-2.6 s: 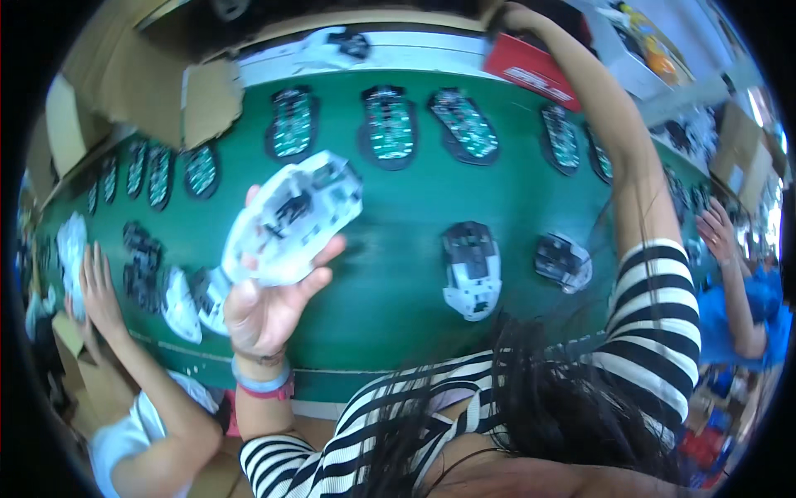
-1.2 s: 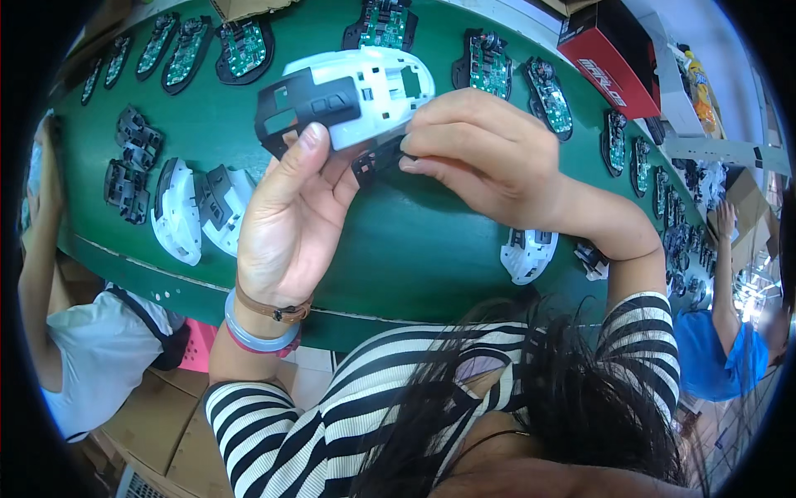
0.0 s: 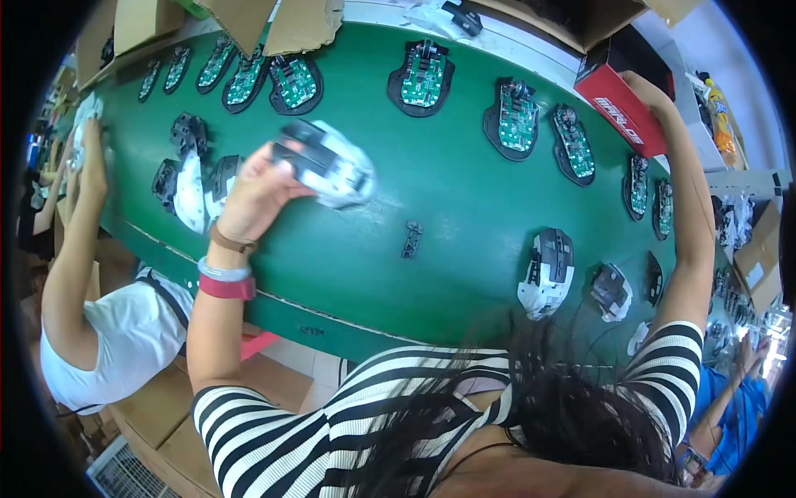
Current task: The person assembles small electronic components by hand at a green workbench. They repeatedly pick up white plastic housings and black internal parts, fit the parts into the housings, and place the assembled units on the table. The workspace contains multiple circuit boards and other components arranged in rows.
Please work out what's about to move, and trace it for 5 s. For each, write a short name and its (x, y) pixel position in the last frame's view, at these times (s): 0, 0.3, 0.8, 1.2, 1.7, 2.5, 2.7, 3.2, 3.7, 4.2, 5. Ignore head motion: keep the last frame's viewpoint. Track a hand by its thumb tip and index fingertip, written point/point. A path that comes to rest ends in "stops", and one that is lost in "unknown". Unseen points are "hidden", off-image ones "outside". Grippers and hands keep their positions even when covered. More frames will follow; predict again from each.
white and black mouse shell: (323, 162) (411, 135) (372, 118) (357, 124) (363, 125) (471, 163) stops
white and black mouse shell: (221, 187) (221, 187) (221, 187) (221, 187) (221, 187) (221, 187) (237, 167) (363, 139) (350, 146) (327, 146) (306, 138)
black plastic inner bracket: (412, 239) (412, 239) (412, 239) (412, 239) (412, 239) (432, 247) (440, 249) (374, 141) (371, 154) (357, 149) hidden
black side-button piece: hidden hidden (385, 140) (372, 136) (366, 132) hidden hidden hidden hidden hidden hidden
left hand: (322, 140)/(343, 128) (353, 111)/(394, 119) (332, 123)/(374, 114) (354, 149)/(361, 123) (360, 142)/(356, 115) (283, 184)/(253, 142) (262, 176)/(241, 142) (344, 151)/(379, 110) (365, 182)/(369, 113) (345, 164)/(346, 113) (313, 163)/(318, 134)
right hand: (632, 105)/(629, 101) (675, 100)/(678, 96) (415, 139)/(422, 131) (404, 165)/(401, 155) (381, 152)/(393, 92) (471, 265)/(445, 246) (462, 269)/(441, 252) (402, 150)/(407, 125) (395, 166)/(400, 148) (393, 167)/(391, 156) (344, 196)/(322, 156)

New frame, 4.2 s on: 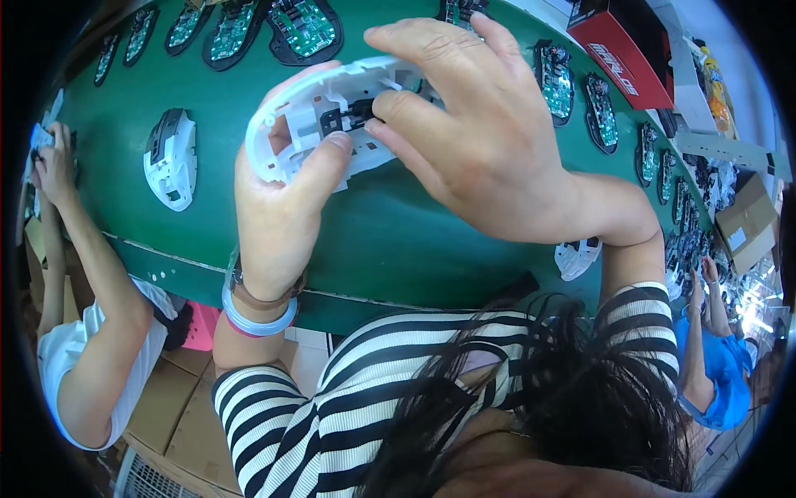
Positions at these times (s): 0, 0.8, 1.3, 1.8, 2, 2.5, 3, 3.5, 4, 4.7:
white and black mouse shell: (338, 122) (296, 119) (313, 128) (278, 97) (323, 116) (253, 99) (243, 87) (175, 115) (260, 113) (239, 123)
black plastic inner bracket: hidden hidden hidden outside (354, 111) (378, 109) (356, 108) (334, 107) stops
black side-button piece: hidden hidden hidden hidden hidden hidden hidden hidden (502, 18) (278, 92)
left hand: (340, 139)/(329, 74) (291, 144)/(288, 105) (204, 153)/(281, 58) (257, 133)/(281, 78) (296, 116)/(323, 87) (244, 124)/(244, 99) (212, 125)/(213, 101) (142, 148)/(153, 115) (225, 136)/(235, 111) (246, 126)/(267, 103)
right hand: (401, 134)/(402, 123) (348, 181)/(316, 135) outside outside (345, 48)/(335, 29) (350, 94)/(343, 73) (587, 42)/(580, 26) (569, 18)/(567, 13) (521, 25)/(496, 3) (325, 104)/(282, 99)

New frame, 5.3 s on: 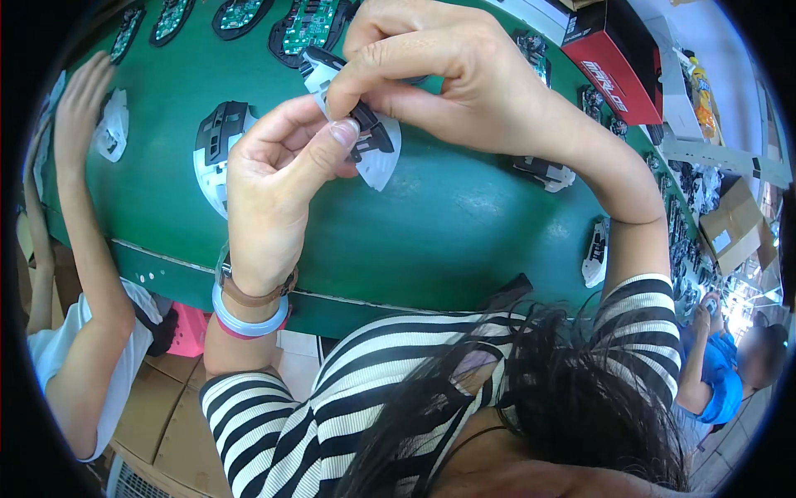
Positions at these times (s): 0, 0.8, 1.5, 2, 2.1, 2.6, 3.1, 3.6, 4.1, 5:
white and black mouse shell: (351, 120) (310, 89) (334, 78) (456, 236) stops
white and black mouse shell: (220, 156) (220, 156) (220, 156) (220, 156) (220, 156) (261, 117) (308, 98) (300, 108) (287, 111) (267, 111)
black plastic inner bracket: (398, 107) (398, 107) (398, 107) (398, 107) (398, 107) (386, 99) (322, 100) (306, 104) (295, 107) hidden
black side-button piece: (368, 131) (327, 98) (310, 114) (427, 238) hidden hidden hidden hidden hidden hidden
left hand: (334, 126)/(345, 98) (317, 117)/(309, 100) (300, 125)/(299, 101) (426, 235)/(436, 215) (414, 226)/(416, 191) (196, 125)/(246, 83) (298, 114)/(293, 55) (289, 118)/(292, 67) (286, 125)/(293, 71) (274, 123)/(280, 98)
right hand: (362, 112)/(336, 96) (359, 123)/(368, 92) (326, 138)/(342, 57) (512, 174)/(508, 117) (477, 130)/(459, 99) (385, 127)/(381, 92) (343, 89)/(335, 60) (357, 106)/(362, 91) (331, 105)/(337, 32) (315, 123)/(299, 95)

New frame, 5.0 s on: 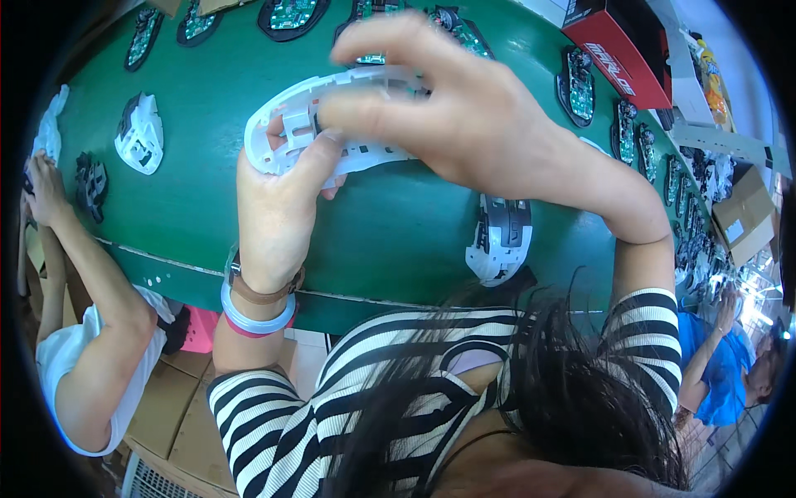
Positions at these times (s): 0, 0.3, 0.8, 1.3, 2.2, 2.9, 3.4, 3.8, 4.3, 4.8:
white and black mouse shell: (333, 121) (302, 115) (307, 115) (288, 75) (246, 96) (238, 87) (373, 203) (433, 233) stops
white and black mouse shell: (139, 133) (139, 133) (139, 133) (139, 133) (139, 133) (139, 133) (139, 133) (139, 133) (243, 100) (228, 110)
black plastic inner bracket: (561, 1) (561, 1) outside outside outside outside outside outside (268, 69) (246, 111)
black side-button piece: hidden hidden hidden hidden (257, 86) (245, 108) hidden hidden hidden hidden
left hand: (331, 131)/(331, 106) (307, 124)/(306, 97) (194, 152)/(245, 54) (268, 127)/(283, 69) (257, 121)/(269, 92) (228, 123)/(237, 111) (327, 174)/(363, 158) (170, 142)/(135, 114) (151, 97)/(246, 47) (157, 123)/(236, 72)
right hand: (378, 133)/(366, 105) (354, 144)/(333, 101) outside (575, 34)/(566, 31) (317, 101)/(278, 85) (269, 129)/(257, 44) outside outside (293, 86)/(284, 57) (295, 104)/(265, 76)

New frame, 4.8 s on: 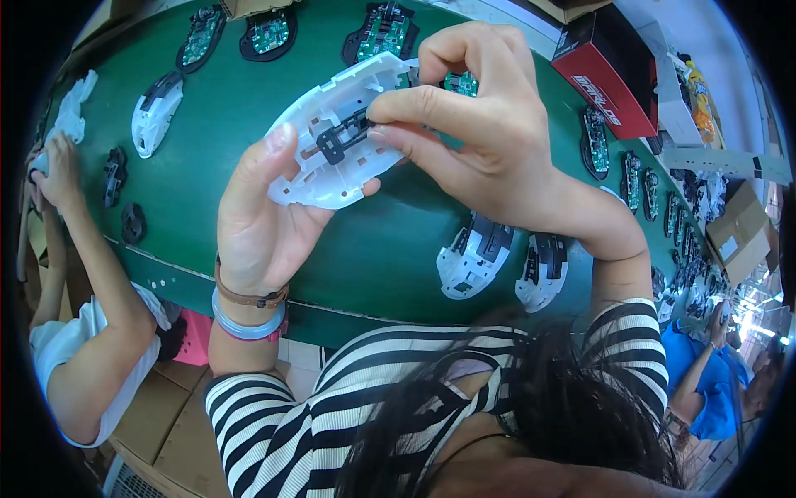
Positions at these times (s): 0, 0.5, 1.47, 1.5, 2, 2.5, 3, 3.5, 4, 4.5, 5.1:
white and black mouse shell: (342, 132) (325, 133) (288, 158) (283, 152) (290, 135) (293, 135) (285, 128) (304, 131) (283, 165) stops
red cardboard box: (607, 72) (607, 72) (607, 72) (607, 72) (607, 72) (632, 68) (621, 36) (601, 36) stops
black side-button piece: hidden hidden hidden hidden hidden hidden (590, 51) (536, 44) (329, 71) (262, 119) (249, 121)
left hand: (274, 126)/(346, 98) (324, 148)/(335, 121) (294, 160)/(290, 117) (287, 155)/(281, 108) (233, 158)/(276, 90) (237, 166)/(272, 111) (235, 160)/(262, 103) (272, 142)/(289, 108) (274, 135)/(256, 113) (236, 146)/(242, 117) (184, 146)/(231, 116)
right hand: (400, 138)/(391, 112) (393, 166)/(374, 114) (363, 180)/(349, 149) (389, 159)/(369, 126) (543, 48)/(544, 45) (599, 109)/(598, 91) (599, 43)/(606, 52) (609, 49)/(612, 43) (338, 94)/(321, 54) (260, 118)/(245, 90) (235, 112)/(231, 95)

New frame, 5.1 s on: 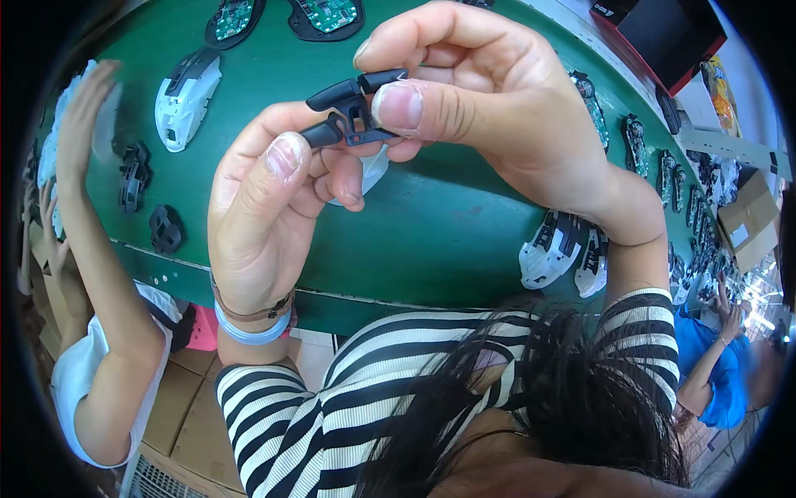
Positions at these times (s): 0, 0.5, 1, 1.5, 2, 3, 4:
white and black mouse shell: (368, 169) (368, 169) (368, 169) (339, 98) (314, 92) (289, 84) (463, 130)
black side-button piece: (356, 110) (366, 96) (416, 71) (383, 87) (348, 79) (294, 90) hidden
left hand: (273, 140)/(333, 103) (325, 124)/(342, 96) (363, 143)/(321, 83) (367, 125)/(328, 79) (268, 95)/(315, 77) (263, 117)/(275, 107) (163, 121)/(165, 86)
right hand: (378, 103)/(351, 76) (393, 104)/(377, 76) (433, 78)/(422, 60) (411, 86)/(408, 77) (362, 89)/(367, 62) (303, 111)/(302, 60) (555, 304)/(602, 275)

